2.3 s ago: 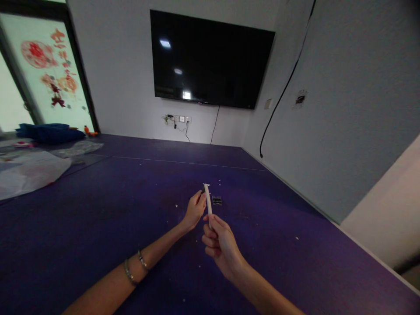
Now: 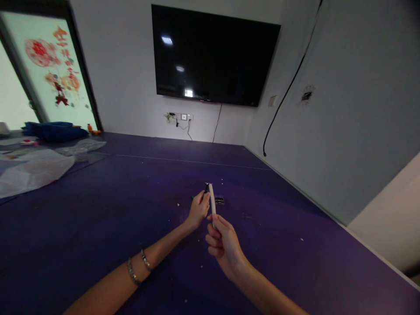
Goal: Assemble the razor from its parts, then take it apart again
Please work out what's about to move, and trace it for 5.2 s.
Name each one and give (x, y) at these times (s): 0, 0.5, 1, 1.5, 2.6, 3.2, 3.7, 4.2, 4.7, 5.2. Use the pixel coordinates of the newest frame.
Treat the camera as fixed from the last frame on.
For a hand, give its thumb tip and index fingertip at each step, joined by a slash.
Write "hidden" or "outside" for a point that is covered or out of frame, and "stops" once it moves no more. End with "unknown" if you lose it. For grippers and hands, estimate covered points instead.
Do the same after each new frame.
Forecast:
white toothbrush: (213, 208) (222, 194) (228, 182) (221, 190) (228, 183) (223, 184) (219, 191) (222, 190) stops
left hand: (211, 192)/(208, 201) (211, 190)/(208, 197) (211, 193)/(212, 199) (211, 196)/(216, 193) (214, 194)/(211, 201) stops
right hand: (213, 213)/(213, 219) (221, 201)/(218, 203) (231, 183)/(232, 192) (224, 190)/(229, 199) (230, 184)/(231, 192) (227, 188)/(221, 183) (224, 193)/(219, 190) (225, 193)/(221, 189) stops

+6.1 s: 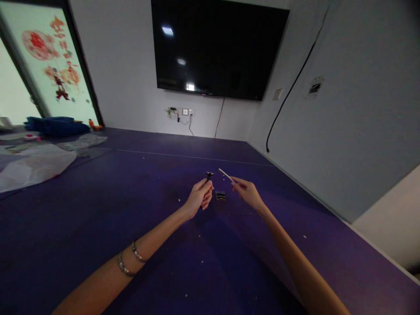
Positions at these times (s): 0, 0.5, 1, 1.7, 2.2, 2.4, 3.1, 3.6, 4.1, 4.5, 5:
black and silver razor handle: (207, 183) (201, 178) (201, 178) (204, 184) (204, 185) (204, 185) (204, 188) (209, 192) stops
white toothbrush: (230, 179) (221, 205) (211, 214) stops
dark razor blade cartridge: (220, 194) (220, 194) (220, 194) (220, 194) (220, 194) (220, 190) (218, 182) (213, 180) stops
left hand: (214, 182)/(212, 189) (208, 177)/(206, 183) (208, 177)/(206, 184) (209, 183)/(207, 190) (210, 185)/(207, 192) (209, 185)/(207, 191) (207, 187)/(210, 189) (215, 195)/(212, 194) stops
right hand: (233, 183)/(230, 178) (221, 197)/(222, 202) (213, 205)/(215, 208) (223, 193)/(221, 192) (223, 194)/(221, 194) (224, 192)/(220, 191) (223, 185)/(218, 184) (219, 181)/(214, 180) stops

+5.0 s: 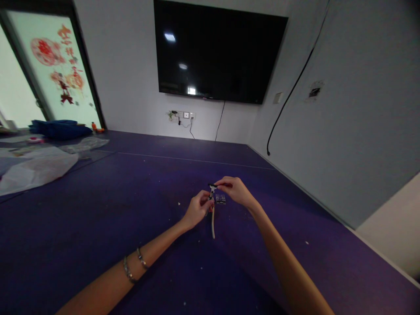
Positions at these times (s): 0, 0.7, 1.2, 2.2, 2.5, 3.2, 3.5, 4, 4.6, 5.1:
black and silver razor handle: (209, 198) (210, 198) (210, 196) (204, 190) (206, 204) (205, 211) stops
dark razor blade cartridge: hidden hidden hidden hidden (195, 199) (195, 198) (194, 198) (205, 192) stops
dark razor blade cartridge: (213, 186) (213, 186) (212, 183) (206, 171) (206, 192) (205, 198) stops
left hand: (215, 200)/(212, 200) (215, 200)/(213, 200) (215, 198)/(212, 197) (205, 181)/(209, 183) (196, 192)/(193, 185) (198, 202)/(195, 192) (195, 201)/(196, 192) (207, 197)/(207, 185) (204, 192)/(206, 185) (203, 194)/(206, 187)
right hand: (218, 186)/(214, 186) (218, 187)/(213, 187) (219, 185)/(213, 184) (202, 192)/(206, 201) (206, 204)/(210, 212) (205, 210)/(209, 211) (212, 200)/(213, 203) (210, 198)/(205, 195) (211, 192)/(209, 191) (213, 193)/(210, 191)

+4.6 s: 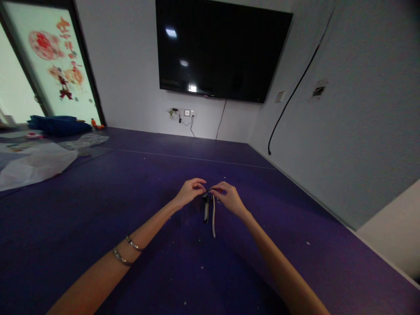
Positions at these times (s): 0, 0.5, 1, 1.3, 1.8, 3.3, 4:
dark razor blade cartridge: (207, 190) (209, 190) (221, 190) (222, 194) stops
left hand: (205, 191)/(207, 184) (204, 192)/(207, 185) (215, 199)/(217, 188) (218, 202)/(221, 192) (218, 202)/(221, 193) (215, 180)/(216, 176) (211, 213)/(206, 211)
right hand: (212, 190)/(210, 190) (214, 191)/(211, 190) (228, 190)/(226, 189) (228, 194)/(225, 194) (226, 196)/(224, 195) (234, 194)/(231, 192) (234, 197)/(231, 195)

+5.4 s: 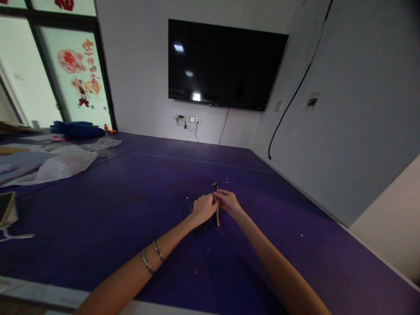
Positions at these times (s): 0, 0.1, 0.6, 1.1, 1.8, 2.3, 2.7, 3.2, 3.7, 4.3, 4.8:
black and silver razor handle: (215, 197) (218, 197) (270, 207) (272, 213) stops
white toothbrush: (218, 215) (218, 215) (218, 215) (219, 208) (227, 201) (245, 201) (286, 211) (284, 215) (287, 211) stops
clear razor cartridge tray: (225, 196) (225, 196) (225, 196) (225, 196) (225, 196) (225, 196) (225, 196) (225, 195) (226, 196) (237, 202) (284, 208)
dark razor blade cartridge: (225, 194) (225, 194) (225, 194) (225, 194) (225, 194) (225, 194) (225, 194) (225, 194) (226, 194) (237, 200) (284, 206)
dark razor blade cartridge: (215, 185) (218, 184) (266, 195) (266, 201) stops
left hand: (218, 200)/(214, 202) (221, 200)/(215, 202) (221, 211)/(214, 212) (219, 210)/(216, 212) (224, 206)/(221, 208) (232, 203)/(226, 205) (224, 199)/(221, 191) (222, 199)/(223, 191) (223, 199)/(224, 190) (233, 206)/(235, 194) (214, 202)/(215, 197)
right hand: (214, 193)/(215, 191) (217, 193)/(219, 191) (267, 203)/(267, 204) (271, 209)/(270, 210) (233, 197)/(232, 195) (239, 194)/(238, 196) (281, 207)/(279, 209) (277, 210)/(277, 212) (264, 198)/(262, 197) (239, 209)/(236, 198) (289, 212)/(281, 201)

